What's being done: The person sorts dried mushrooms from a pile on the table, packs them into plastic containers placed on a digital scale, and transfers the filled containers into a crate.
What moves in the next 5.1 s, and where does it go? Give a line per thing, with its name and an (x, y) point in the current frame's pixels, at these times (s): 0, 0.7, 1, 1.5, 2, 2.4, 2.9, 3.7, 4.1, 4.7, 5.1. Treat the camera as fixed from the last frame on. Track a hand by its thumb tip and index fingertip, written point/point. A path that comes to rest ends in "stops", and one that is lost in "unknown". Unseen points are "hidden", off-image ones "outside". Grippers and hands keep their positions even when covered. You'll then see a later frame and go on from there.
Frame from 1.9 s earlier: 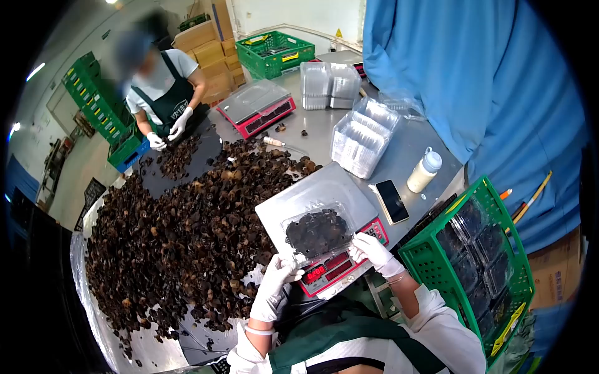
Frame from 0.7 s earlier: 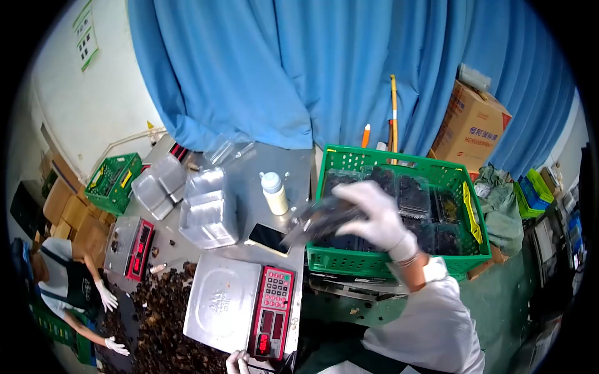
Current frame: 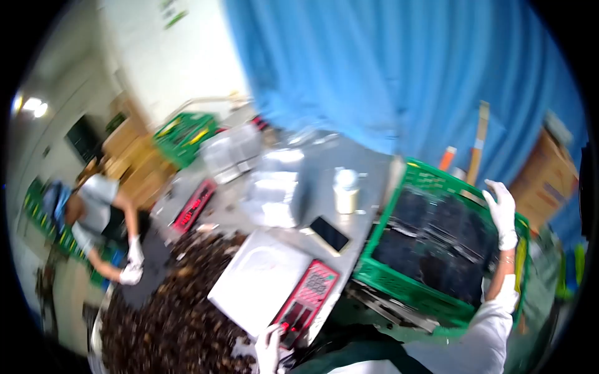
handful of dried mushrooms: hidden hidden hidden hidden hidden outside outside outside outside (226, 354) (262, 291)
left hand: (276, 332)/(278, 327) outside outside/(269, 371) outside outside outside outside outside outside outside outside
right hand: (482, 194)/(486, 183) (278, 202)/(282, 199) (280, 194)/(285, 190) (281, 294)/(277, 288) (239, 370)/(230, 360) outside outside (219, 370)/outside (220, 371)/(214, 373) (215, 342)/(206, 350) (251, 283)/(249, 281)

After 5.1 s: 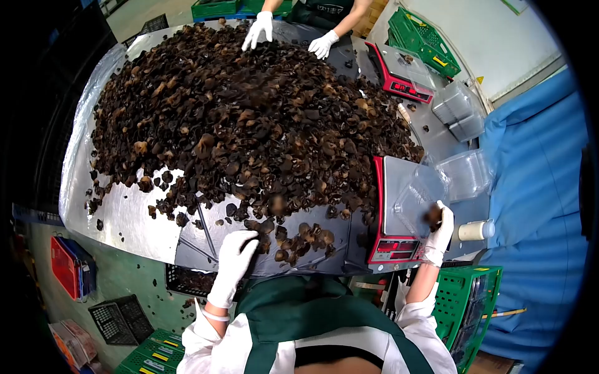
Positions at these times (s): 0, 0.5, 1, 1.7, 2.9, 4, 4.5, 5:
handful of dried mushrooms: (433, 217) (420, 200) (420, 200) (420, 200) hidden hidden hidden hidden
handful of dried mushrooms: (301, 241) (300, 239) (291, 244) (319, 242) (418, 207) hidden hidden hidden
handful of dried mushrooms: hidden hidden hidden hidden (273, 240) (256, 246) (252, 234) (246, 248)
left hand: (256, 243)/(254, 235) (286, 237)/(281, 234) (269, 234)/(268, 238) (318, 240)/(320, 229) (256, 239)/(256, 237) (258, 258)/(251, 236) (256, 247)/(241, 226) (244, 257)/(238, 240)
right hand: (446, 208)/(440, 203) (313, 247)/(315, 221) (347, 217)/(343, 213) (324, 219)/(307, 217) (324, 246)/(323, 237) (265, 259)/(256, 241) (265, 236)/(259, 224) (251, 260)/(238, 234)

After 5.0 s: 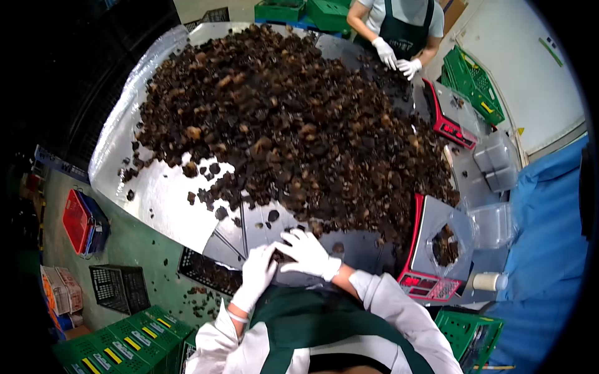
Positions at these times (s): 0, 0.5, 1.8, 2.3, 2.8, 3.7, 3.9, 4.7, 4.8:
handful of dried mushrooms: (280, 255) (302, 246) (460, 252) (460, 255) hidden hidden hidden hidden hidden
handful of dried mushrooms: hidden hidden hidden hidden hidden (355, 256) (362, 257) (368, 259) (360, 266)
left hand: (275, 263)/(274, 246) (291, 249)/(293, 240) (452, 226)/(450, 224) (322, 255)/(316, 250) (271, 273)/(276, 267) (288, 247)/(288, 241) (298, 243)/(297, 236) (315, 262)/(317, 257) (313, 262)/(316, 258)
right hand: (282, 268)/(276, 240) (303, 250)/(302, 237) (475, 255)/(471, 252) (479, 273)/(471, 274) (318, 267)/(318, 247) (360, 256)/(361, 246) (371, 259)/(370, 245) (362, 264)/(374, 245) (349, 270)/(363, 247)

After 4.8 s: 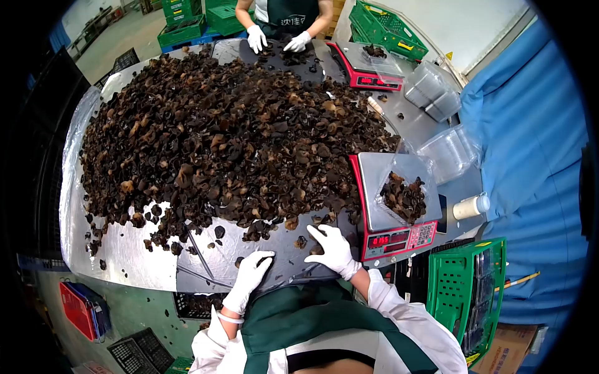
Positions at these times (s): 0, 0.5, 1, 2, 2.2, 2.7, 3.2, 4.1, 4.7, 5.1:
clear plastic clamshell container: (405, 191) (405, 191) (405, 191) (405, 191) (405, 191) (410, 189) (398, 191) (379, 240) (509, 282) (461, 265)
handful of dried mushrooms: (317, 247) (321, 223) hidden hidden hidden hidden hidden hidden hidden hidden
left hand: (271, 261)/(272, 255) (259, 263)/(263, 257) (210, 258)/(213, 251) (314, 237)/(316, 224) (356, 207)/(356, 196) (409, 178)/(407, 174) (371, 195)/(372, 192) (375, 216)/(381, 214) (400, 230)/(396, 225) (389, 230)/(387, 228)
right hand: (308, 255)/(312, 229) (322, 227)/(323, 215) (319, 262)/(315, 262) (445, 221)/(444, 214) (443, 196)/(443, 185) (438, 189)/(440, 180) (449, 195)/(449, 186) (429, 239)/(441, 218) (519, 289)/(527, 289) (489, 268)/(484, 275)

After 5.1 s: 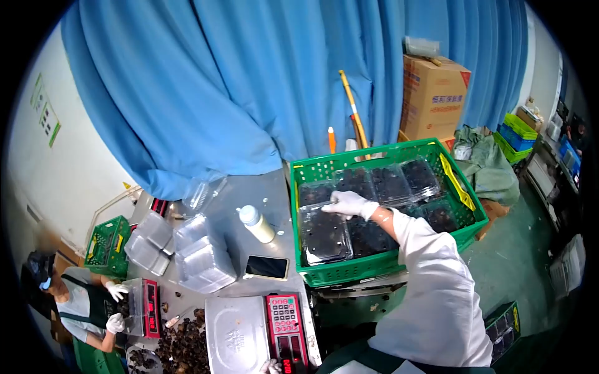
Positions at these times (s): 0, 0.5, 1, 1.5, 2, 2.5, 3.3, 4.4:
clear plastic clamshell container: hidden hidden hidden hidden hidden (171, 231) (235, 336) (235, 336)

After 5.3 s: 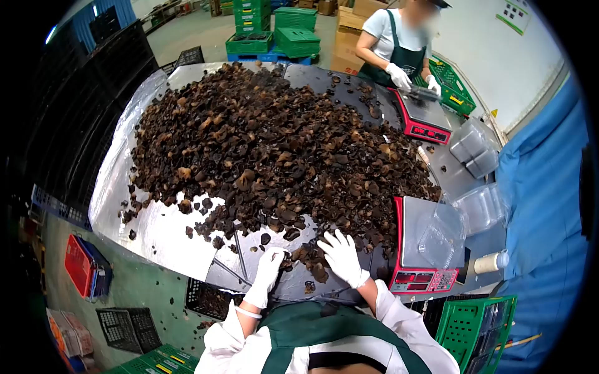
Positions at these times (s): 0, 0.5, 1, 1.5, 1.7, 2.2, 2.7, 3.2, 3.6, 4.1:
handful of dried mushrooms: (307, 257) (317, 265) (307, 271) (309, 263) (323, 255) (378, 247) (444, 243) (441, 249) stops
left hand: (284, 254)/(286, 254) (298, 259)/(303, 247) (287, 275)/(285, 259) (301, 270)/(305, 256) (298, 251)/(300, 245) (331, 226)/(352, 228) (450, 236)/(448, 225) (305, 262)/(302, 257) (308, 281)/(307, 265) (280, 275)/(280, 270)
right hand: (328, 257)/(321, 242) (339, 255)/(338, 241) (311, 262)/(309, 246) (319, 267)/(315, 256) (331, 248)/(327, 242) (408, 243)/(397, 234) (453, 248)/(457, 241) (408, 265)/(407, 253) (344, 278)/(338, 260) (317, 278)/(318, 268)

